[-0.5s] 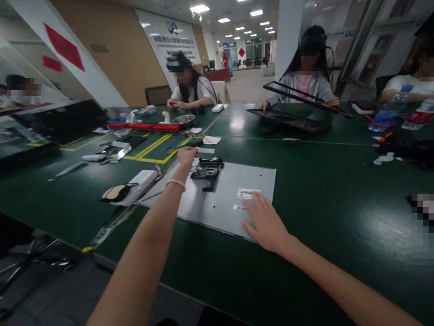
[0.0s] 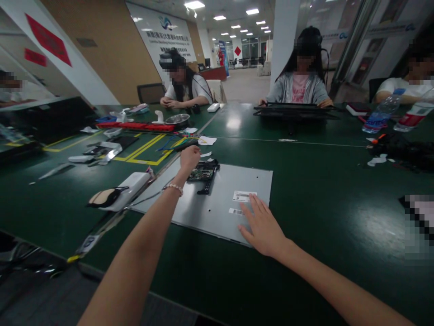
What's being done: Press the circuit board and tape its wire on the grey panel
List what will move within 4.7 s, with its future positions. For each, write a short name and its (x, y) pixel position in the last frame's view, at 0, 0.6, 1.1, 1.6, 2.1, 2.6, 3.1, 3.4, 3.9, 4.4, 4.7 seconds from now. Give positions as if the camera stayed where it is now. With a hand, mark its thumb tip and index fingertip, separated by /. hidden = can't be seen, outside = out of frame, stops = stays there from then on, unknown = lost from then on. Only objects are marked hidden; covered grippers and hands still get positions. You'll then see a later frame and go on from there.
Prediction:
grey metal display panel: (212, 198) (212, 198) (212, 198) (221, 206) (235, 214) (263, 223) (297, 231) (311, 232) (322, 232) (316, 236) (316, 236)
wired circuit board in black bracket: (204, 171) (204, 171) (204, 171) (204, 171) (204, 171) (204, 171) (204, 171) (204, 171) (204, 171) (204, 171) (296, 201)
left hand: (198, 154)/(200, 149) (208, 160)/(212, 159) (191, 161)/(193, 158) (172, 171)/(171, 171) (178, 172)/(181, 173) (187, 184)/(195, 179) (202, 191)/(214, 186) (217, 198)/(225, 188) (237, 200)/(235, 191) (266, 215)/(253, 187) (281, 216)/(274, 176)
right hand: (239, 226)/(241, 204) (239, 226)/(241, 204) (241, 229)/(243, 205) (275, 222)/(274, 201) (320, 212)/(307, 197) (369, 221)/(348, 205) (402, 224)/(382, 211) (399, 223)/(391, 208) (384, 232)/(385, 211) (371, 235)/(372, 216) (356, 231)/(355, 209)

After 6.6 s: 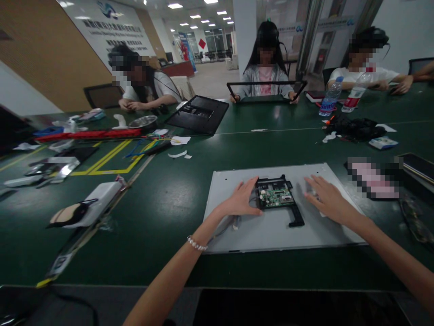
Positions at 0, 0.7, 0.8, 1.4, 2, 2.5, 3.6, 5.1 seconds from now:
long white tape strip: (177, 155) (177, 155) (169, 158) (176, 167) (176, 174) hidden (230, 182) (221, 182)
small white tape piece: (188, 157) hidden hidden hidden (194, 171) hidden (235, 181) (228, 178)
left hand: (261, 215)/(260, 177) (195, 160)/(190, 152) (193, 157)/(187, 151) (198, 168)/(192, 164) (197, 173)/(193, 172) (196, 172)/(197, 175) (231, 183)/(229, 168) (222, 187)/(228, 177)
right hand: (306, 196)/(304, 180) (285, 197)/(278, 179) stops

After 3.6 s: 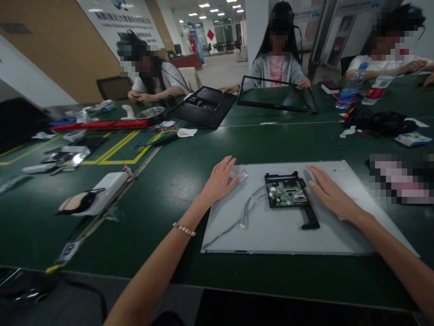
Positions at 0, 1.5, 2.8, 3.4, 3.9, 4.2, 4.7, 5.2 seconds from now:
long white tape strip: (238, 176) (230, 175) (225, 173) (225, 173) (225, 173) (225, 173) (223, 177) (244, 202)
small white tape piece: (243, 175) (236, 172) hidden hidden (281, 172) stops
left hand: (239, 177)/(237, 160) (229, 181)/(236, 170) (284, 174)/(283, 176) (283, 173)/(282, 176) (257, 161)/(261, 158) (217, 162)/(214, 155) (214, 171)/(214, 171) (238, 185)/(238, 186)
right hand: (310, 186)/(307, 167) (297, 190)/(294, 172) (298, 189)/(295, 173) (298, 189)/(294, 173) (298, 189)/(294, 173) (298, 190)/(295, 173) (300, 190)/(296, 172) (305, 188)/(300, 168)

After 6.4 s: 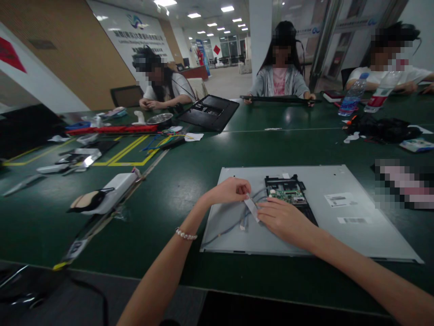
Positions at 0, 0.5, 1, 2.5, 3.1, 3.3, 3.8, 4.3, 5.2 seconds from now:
grey metal display panel: (297, 209) (297, 209) (297, 209) (297, 209) (289, 206) (280, 205) (262, 203) (234, 201) (208, 197)
long white tape strip: (252, 207) (252, 207) (256, 210) (163, 202) stops
left hand: (248, 199)/(250, 197) (246, 197)/(251, 199) (252, 206)/(252, 203) (272, 219)/(265, 200) (369, 266)/(356, 235) (357, 258)/(341, 230) (320, 246)/(311, 225) (272, 239)/(269, 220) (227, 221)/(225, 205)
right hand: (263, 221)/(256, 219) (263, 222)/(254, 219) (260, 234)/(255, 225) (377, 217)/(374, 199) (367, 220)/(364, 199) (350, 227)/(346, 204) (321, 235)/(306, 212) (278, 234)/(269, 210) (243, 229)/(238, 206)

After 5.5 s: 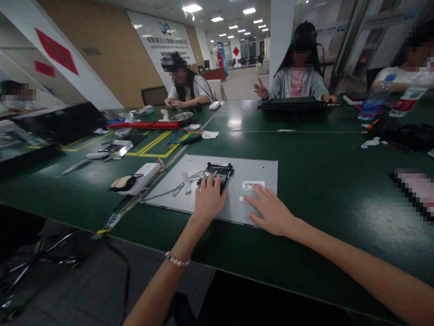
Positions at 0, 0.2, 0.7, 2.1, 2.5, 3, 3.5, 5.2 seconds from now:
grey metal display panel: (220, 187) (220, 187) (220, 187) (220, 187) (218, 187) (228, 194) (243, 199) (298, 208)
wired circuit board in black bracket: (217, 175) (216, 171) (211, 164) stops
long white tape strip: (186, 183) (186, 183) (186, 183) (208, 150) stops
left hand: (224, 190)/(219, 177) (223, 182)/(217, 172) (219, 171)/(213, 164) (203, 152)/(204, 152) (188, 163)/(186, 159) (185, 168)/(182, 166) (188, 169)/(188, 170) (232, 177)/(230, 185)
right hand: (249, 215)/(245, 198) (249, 214)/(245, 197) (249, 214)/(245, 197) (248, 212)/(244, 196) (249, 216)/(244, 197) (263, 222)/(255, 202) (316, 178)/(309, 172) (343, 195)/(345, 183)

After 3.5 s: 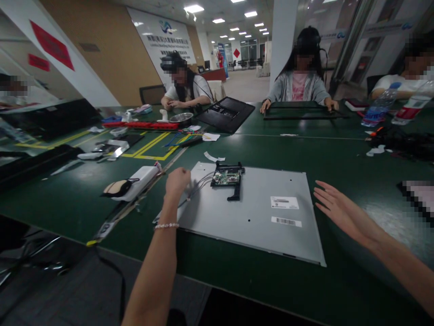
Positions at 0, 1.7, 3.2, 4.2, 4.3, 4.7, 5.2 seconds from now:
grey metal display panel: (244, 206) (307, 222) (328, 221) stops
wired circuit board in black bracket: (227, 177) (227, 177) (290, 190) (309, 207) (309, 207) (309, 208) (309, 211)
left hand: (188, 173)/(188, 175) (235, 184)/(232, 192) (283, 206)/(282, 171) (302, 225)/(299, 184) stops
right hand: (327, 190)/(318, 182) (353, 207)/(353, 194) (347, 202)/(348, 189) (348, 203)/(348, 190) stops

